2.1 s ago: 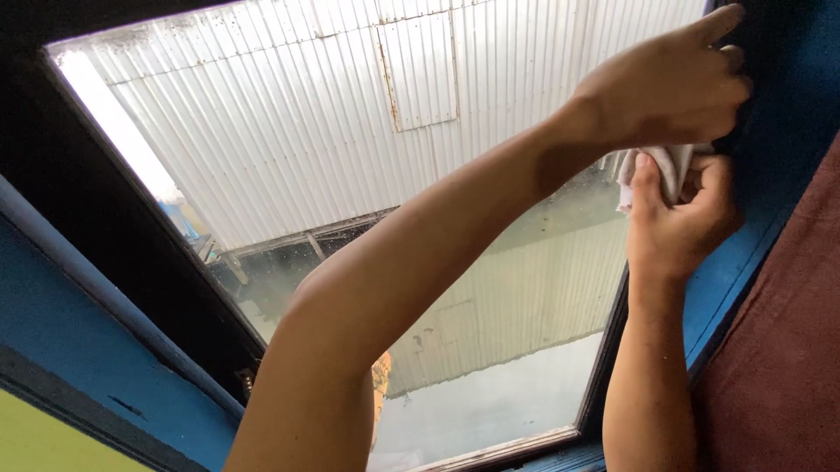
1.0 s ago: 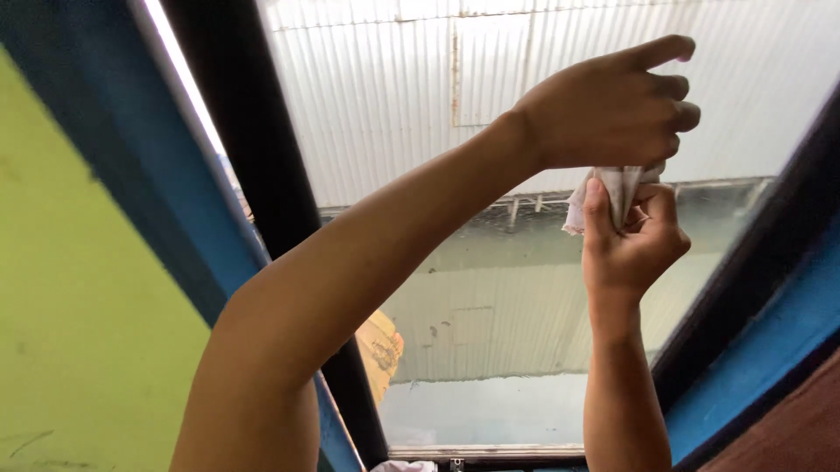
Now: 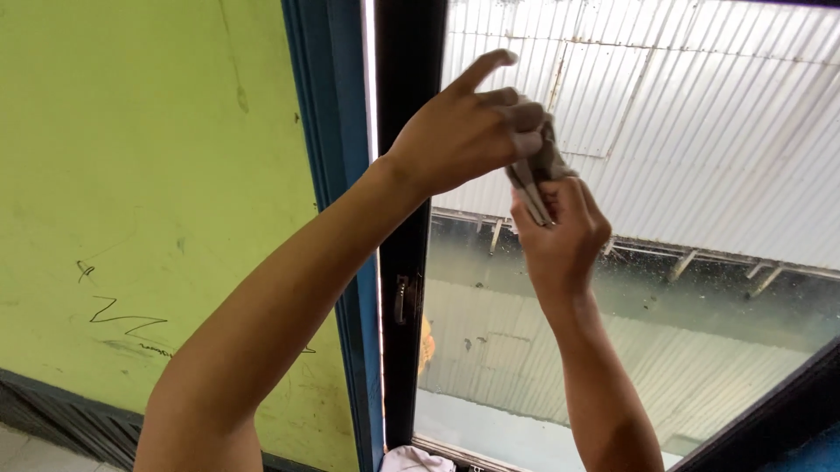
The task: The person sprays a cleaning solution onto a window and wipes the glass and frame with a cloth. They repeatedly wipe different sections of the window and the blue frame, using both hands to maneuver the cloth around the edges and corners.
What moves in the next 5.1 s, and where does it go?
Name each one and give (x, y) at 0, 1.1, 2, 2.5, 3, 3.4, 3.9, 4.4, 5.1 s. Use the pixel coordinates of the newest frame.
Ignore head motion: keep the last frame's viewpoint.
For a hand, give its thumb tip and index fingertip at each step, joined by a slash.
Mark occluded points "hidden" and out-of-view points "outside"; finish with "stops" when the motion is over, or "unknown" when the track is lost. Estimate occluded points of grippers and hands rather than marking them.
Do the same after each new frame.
dirty white wiping cloth: (539, 157) (472, 167) (443, 176) (477, 191) (546, 199) (655, 211) (812, 232) outside outside
left hand: (515, 155)/(530, 146) (451, 161)/(452, 177) (465, 221)/(454, 221) (517, 237)/(495, 243) (577, 247)/(558, 257) (685, 267)/(661, 269) (812, 301)/(789, 294) outside outside
right hand: (520, 188)/(540, 198) (504, 197)/(491, 174) (465, 172)/(458, 176) (497, 183)/(500, 192) (575, 179)/(573, 201) (671, 198)/(679, 213) outside/(834, 234) outside outside

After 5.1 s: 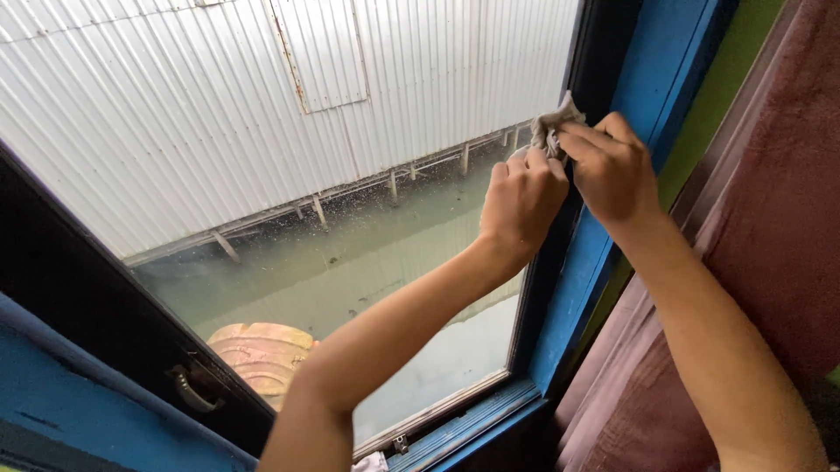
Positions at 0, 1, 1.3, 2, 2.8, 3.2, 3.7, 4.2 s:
dirty white wiping cloth: (553, 131) (547, 197) (544, 197) (485, 218) (361, 265) (316, 286) (251, 291) (245, 312)
left hand: (539, 168)/(542, 175) (569, 137)/(555, 151) (562, 134)/(546, 160) (507, 152)/(508, 175) (362, 201)/(373, 216) (300, 223)/(312, 237) (196, 279)/(202, 286) (199, 325)/(204, 345)
right hand: (576, 126)/(550, 143) (534, 190)/(547, 185) (532, 188)/(545, 193) (475, 204)/(486, 216) (344, 254)/(366, 272) (298, 281)/(323, 290) (242, 325)/(256, 316) (266, 326)/(262, 327)

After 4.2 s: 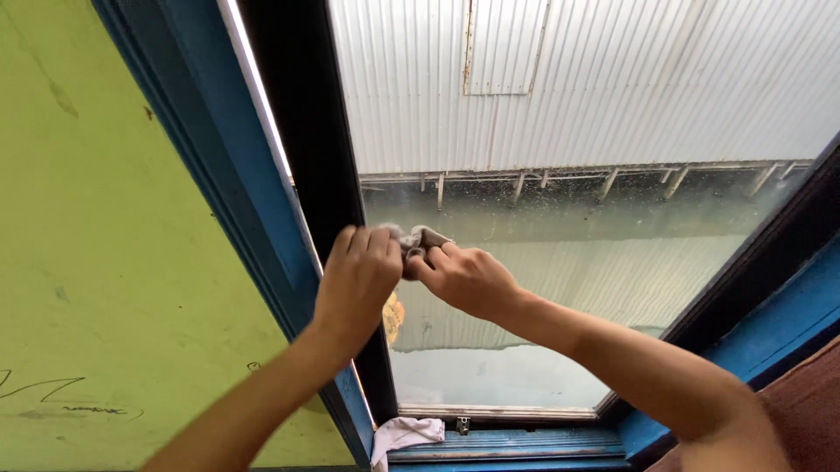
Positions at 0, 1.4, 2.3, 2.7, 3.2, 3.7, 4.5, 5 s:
dirty white wiping cloth: (416, 245) (432, 269) (581, 258) (614, 264) (671, 273) (686, 289) (674, 336) (641, 333)
left hand: (384, 241)/(382, 258) (454, 306)/(447, 305) (571, 301)/(563, 302) (599, 303)/(588, 303) (650, 309)/(639, 304) (651, 311)/(656, 315) (719, 293)/(707, 313) (703, 313)/(694, 315)
right hand: (423, 264)/(421, 263) (452, 267)/(454, 275) (593, 265)/(584, 265) (625, 269)/(617, 269) (687, 278)/(669, 279) (698, 291)/(684, 287) (670, 326)/(679, 321) (650, 321)/(654, 327)

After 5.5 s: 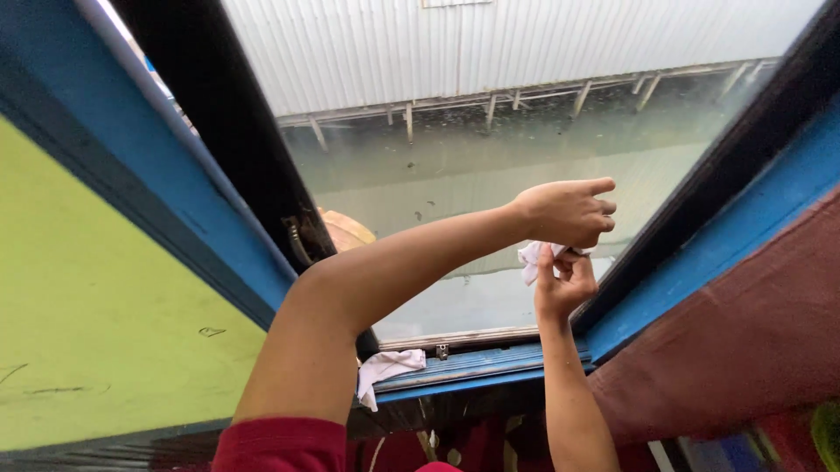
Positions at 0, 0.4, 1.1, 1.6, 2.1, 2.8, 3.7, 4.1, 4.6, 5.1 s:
dirty white wiping cloth: (545, 256) (501, 262) (407, 270) (363, 254) (357, 268) (393, 267) (536, 248) (612, 240) (607, 257) (614, 272)
left hand: (586, 218)/(581, 232) (523, 218)/(522, 233) (399, 245)/(394, 248) (341, 267)/(341, 273) (376, 283)/(370, 292) (419, 283)/(411, 278) (547, 272)/(535, 274) (600, 273)/(596, 271) (574, 253)/(581, 256) (443, 183)/(439, 180)
right hand: (548, 246)/(558, 258) (497, 251)/(509, 262) (384, 265)/(399, 267) (376, 269)/(384, 272) (375, 267)/(372, 270) (403, 264)/(406, 270) (545, 250)/(540, 258) (617, 238)/(609, 245) (616, 260)/(616, 251) (620, 281)/(628, 270)

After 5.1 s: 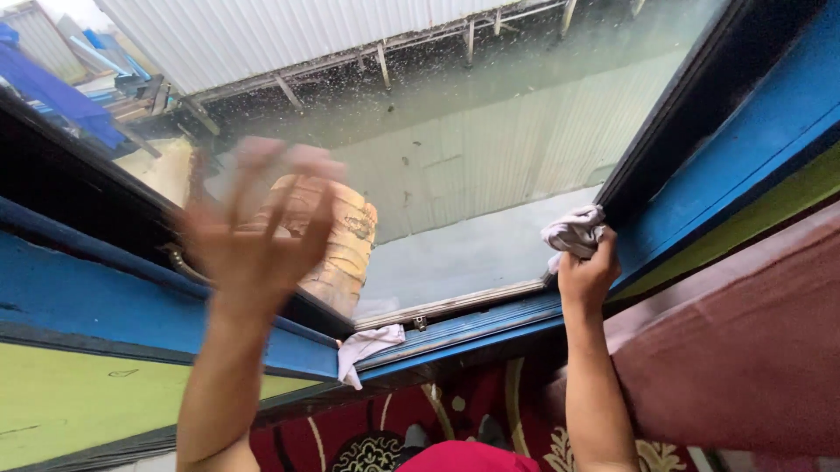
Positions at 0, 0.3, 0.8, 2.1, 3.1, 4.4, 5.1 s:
dirty white wiping cloth: (576, 232) (569, 231) (573, 237) (308, 301) (353, 293) (537, 260) (500, 278)
left hand: (319, 183)/(305, 184) (252, 161)/(222, 132) (296, 200)/(283, 190) (107, 241)/(126, 155) (147, 228)/(157, 149) (154, 192)/(85, 160) (157, 188)/(94, 156)
right hand: (583, 241)/(590, 229) (555, 238)/(594, 224) (582, 235)/(592, 230) (302, 304)/(308, 304) (339, 312)/(332, 307) (539, 262)/(541, 254) (509, 278)/(513, 292)

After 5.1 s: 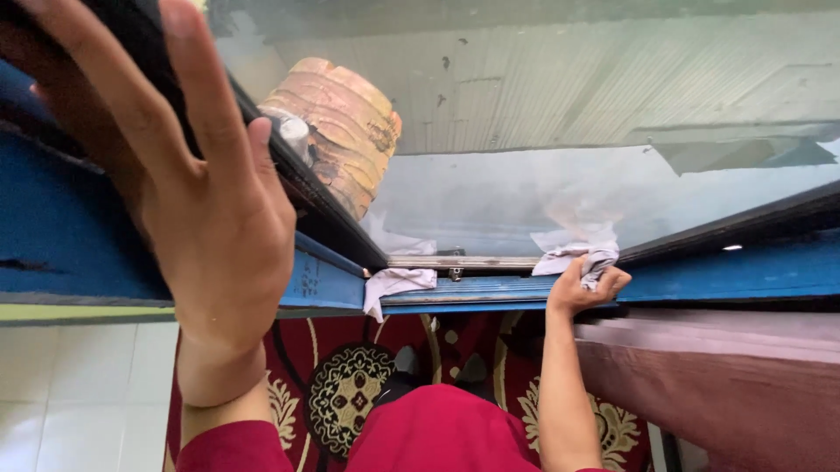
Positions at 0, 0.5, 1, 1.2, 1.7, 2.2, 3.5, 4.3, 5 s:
dirty white wiping cloth: (581, 260) (483, 256) (392, 258) (403, 258) (411, 258) (494, 264) (589, 274) (512, 268) (421, 270)
left hand: (249, 78)/(181, 12) (253, 75)/(215, 21) (300, 81)/(261, 45) (171, 153)/(270, 40) (286, 73)/(259, 34) (158, 127)/(223, 23) (246, 96)/(207, 50) (255, 88)/(195, 48) (247, 108)/(292, 54)
right hand: (591, 262)/(592, 279) (485, 251)/(492, 262) (393, 261)/(381, 265) (392, 278)/(390, 269) (405, 281)/(397, 264) (487, 281)/(477, 271) (603, 274)/(620, 267) (518, 270)/(526, 278) (419, 267)/(428, 273)

